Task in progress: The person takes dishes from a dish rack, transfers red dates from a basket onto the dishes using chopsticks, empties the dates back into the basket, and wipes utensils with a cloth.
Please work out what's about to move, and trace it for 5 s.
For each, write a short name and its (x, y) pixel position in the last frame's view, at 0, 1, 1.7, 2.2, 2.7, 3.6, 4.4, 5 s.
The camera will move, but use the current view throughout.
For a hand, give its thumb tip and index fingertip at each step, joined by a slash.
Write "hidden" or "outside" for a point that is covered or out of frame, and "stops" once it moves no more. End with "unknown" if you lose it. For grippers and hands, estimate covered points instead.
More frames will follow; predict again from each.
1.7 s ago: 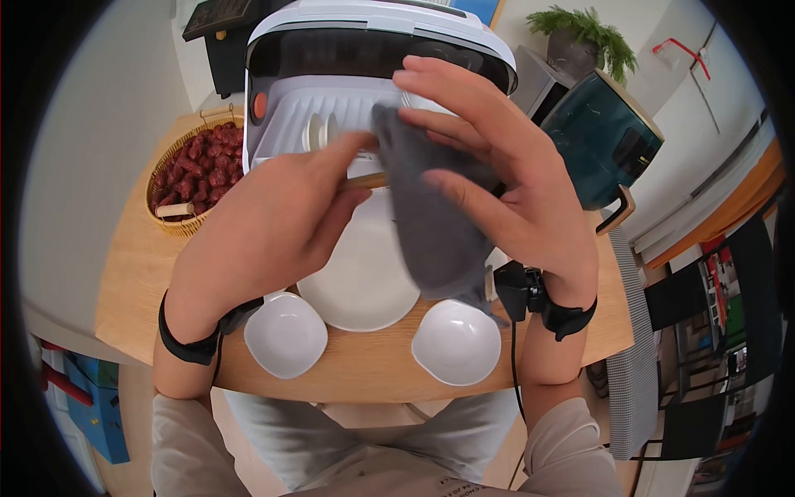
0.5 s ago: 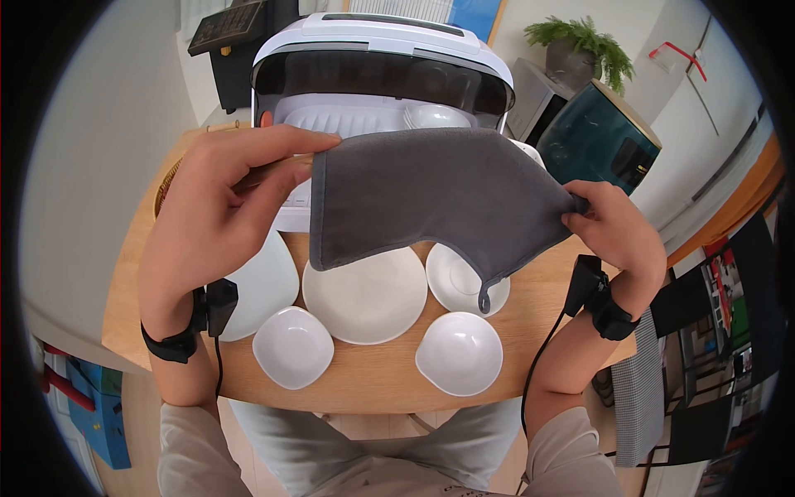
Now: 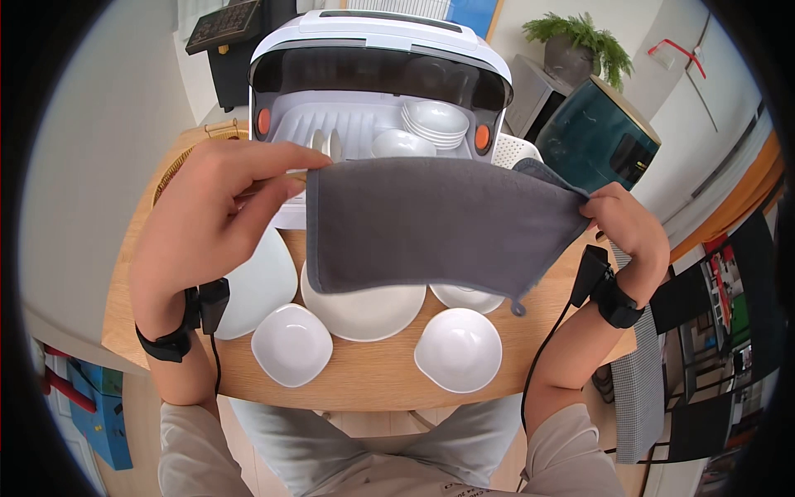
gray cloth: (441, 224) (416, 211) (420, 217) (440, 216) (465, 176) (432, 188) (419, 207) (398, 213)
light wooden chopsticks: (292, 178) (339, 168) (354, 185) (364, 185) (286, 99) (298, 97) (252, 79) (232, 94)
left hand: (287, 183)/(315, 165) (334, 176)/(370, 136) (327, 196)/(336, 184) (334, 202)/(329, 194) (314, 120)/(328, 114) (339, 141)/(350, 128) (262, 81)/(281, 74) (303, 142)/(317, 120)
right hand: (590, 206)/(586, 209) (454, 168)/(434, 131) (438, 180)/(443, 161) (464, 176)/(471, 153) (547, 89)/(535, 94) (483, 109)/(467, 113) (458, 126)/(445, 128) (433, 137)/(413, 129)

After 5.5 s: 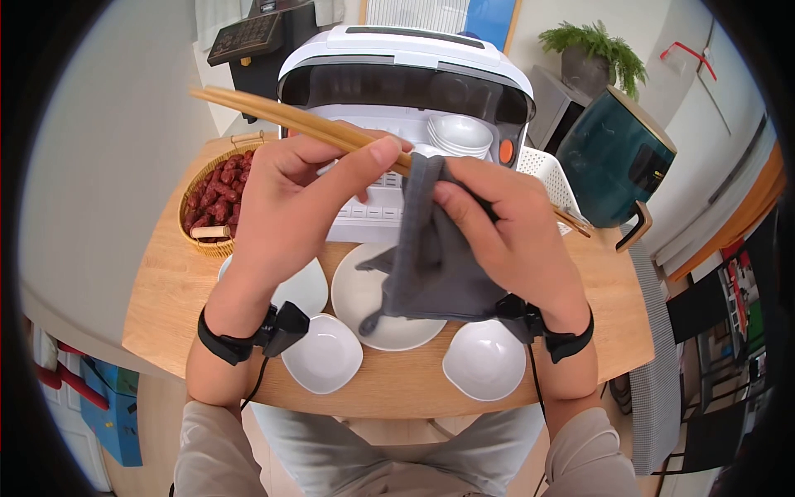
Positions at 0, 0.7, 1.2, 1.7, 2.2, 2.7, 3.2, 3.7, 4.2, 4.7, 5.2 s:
gray cloth: (437, 248) (443, 263) (488, 245) (497, 224) (637, 222) (640, 283) (615, 283) (546, 312) stops
light wooden chopsticks: (342, 134) (368, 165) (345, 126) (296, 86) (401, 172) (405, 205) hidden hidden hidden hidden hidden
light wooden chopsticks: hidden hidden hidden hidden (545, 202) (545, 202) (545, 202) (545, 202) (546, 201) (562, 211) (400, 186)
left hand: (381, 154)/(398, 148) (408, 174)/(423, 168) (327, 111)/(362, 110) (287, 91)/(318, 77) (373, 190)/(374, 185) (374, 214)/(385, 203) (376, 228)/(378, 213) (373, 232)/(375, 213) (396, 258)/(404, 235) (434, 249)/(469, 185) (356, 215)/(373, 193)
right hand: (439, 191)/(442, 186) (437, 203)/(457, 197) (484, 183)/(493, 182) (518, 150)/(525, 150) (729, 172)/(720, 171) (685, 242)/(680, 220) (631, 244)/(622, 238) (574, 225)/(571, 215) (575, 210)/(577, 207) (639, 244)/(639, 239) (514, 280)/(506, 265)

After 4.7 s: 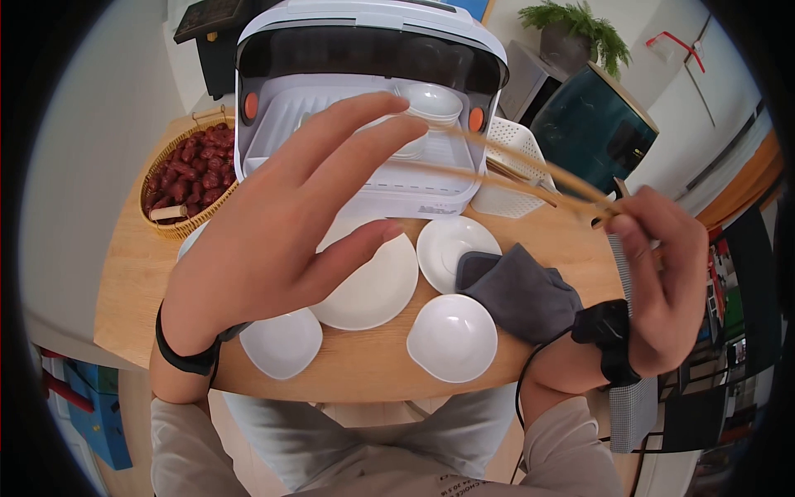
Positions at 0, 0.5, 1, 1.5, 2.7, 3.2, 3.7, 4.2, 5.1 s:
gray cloth: (522, 292) (522, 292) (500, 286) (553, 292) (570, 202) (546, 201) (553, 141) (495, 200) (509, 230)
light wooden chopsticks: (534, 176) (352, 152) (330, 133) (348, 146) (354, 158) (355, 143) (352, 136) (359, 175) (326, 158)
left hand: (381, 218)/(420, 141) (300, 184)/(318, 159) (284, 157)/(288, 130) (302, 165)/(313, 138) (318, 169)/(319, 154) (306, 161)/(322, 143) (290, 166)/(323, 132) (328, 187)/(378, 149) (333, 175)/(351, 145)
right hand: (624, 218)/(624, 212) (481, 254)/(473, 238) (470, 260)/(467, 250) (468, 261)/(464, 248) (614, 127)/(615, 131) (641, 96)/(626, 93) (590, 127)/(652, 66) (418, 197)/(416, 117) (408, 190)/(414, 160)

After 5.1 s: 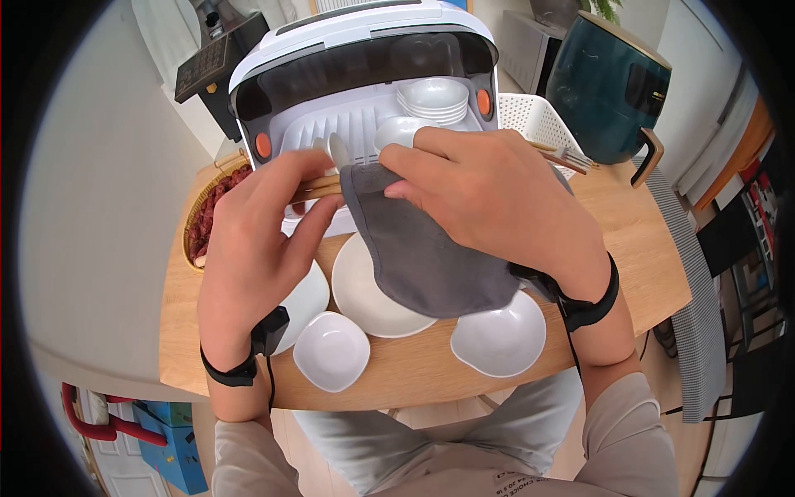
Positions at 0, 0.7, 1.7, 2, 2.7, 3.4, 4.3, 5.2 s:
gray cloth: (429, 248) (424, 263) (423, 259) (426, 263) (422, 262) (412, 242) (438, 238) (445, 161)
light wooden chopsticks: (325, 186) hidden hidden hidden (340, 203) (340, 191) (358, 189) (268, 142)
left hand: (329, 204)/(335, 173) (341, 210)/(342, 193) (346, 220)/(342, 206) (349, 219)/(345, 206) (346, 216)/(330, 216) (335, 203)/(333, 189) (343, 200)/(349, 180) (294, 154)/(291, 140)
right hand: (405, 199)/(402, 169) (392, 201)/(427, 188) (392, 208)/(421, 184) (398, 208)/(433, 188) (391, 209)/(426, 193) (385, 191)/(420, 176) (419, 186)/(436, 172) (504, 37)/(479, 47)

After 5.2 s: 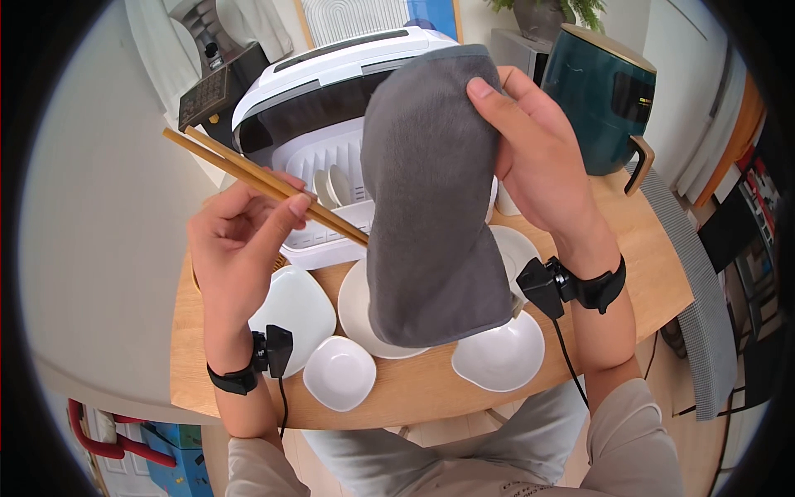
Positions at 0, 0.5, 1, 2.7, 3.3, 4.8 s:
gray cloth: (432, 199) (415, 220) (392, 256) (510, 215) (591, 228) (582, 255)
light wooden chopsticks: (273, 186) (291, 192) (264, 166) (335, 219) (365, 212) (384, 225)
left hand: (298, 198)/(294, 184) (306, 197)/(306, 194) (258, 201)/(272, 178) (291, 194)/(303, 194) (332, 227)/(334, 216) (342, 234)/(347, 217)
right hand: (479, 77)/(458, 87) (454, 108)/(429, 93) (459, 98)/(424, 102) (605, 165)/(595, 160) (628, 179)/(618, 153) (609, 154)/(611, 153)

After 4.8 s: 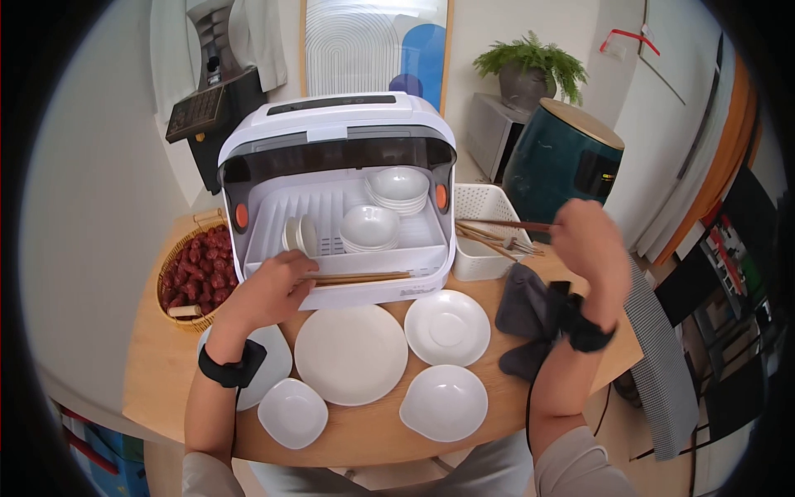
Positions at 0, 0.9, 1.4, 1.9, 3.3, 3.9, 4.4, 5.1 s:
gray cloth: (527, 317) (527, 317) (527, 317) (527, 317) (527, 317) (527, 317) (547, 347) (461, 492)
dark brown chopsticks: (515, 225) hidden hidden hidden (357, 271) (284, 404) (217, 411) (525, 480)
left hand: (308, 284)/(314, 269) (309, 360)/(320, 331) (108, 297)/(113, 290) (178, 330)/(187, 312) (250, 312)/(266, 277) (206, 428)/(210, 402) (252, 463)/(263, 453) outside
right hand: (563, 232)/(566, 231) (461, 346)/(451, 331) (452, 370)/(447, 356) (456, 352)/(456, 333) (577, 306)/(559, 276) (542, 385)/(558, 343) (562, 360)/(568, 357) (624, 470)/(605, 418)

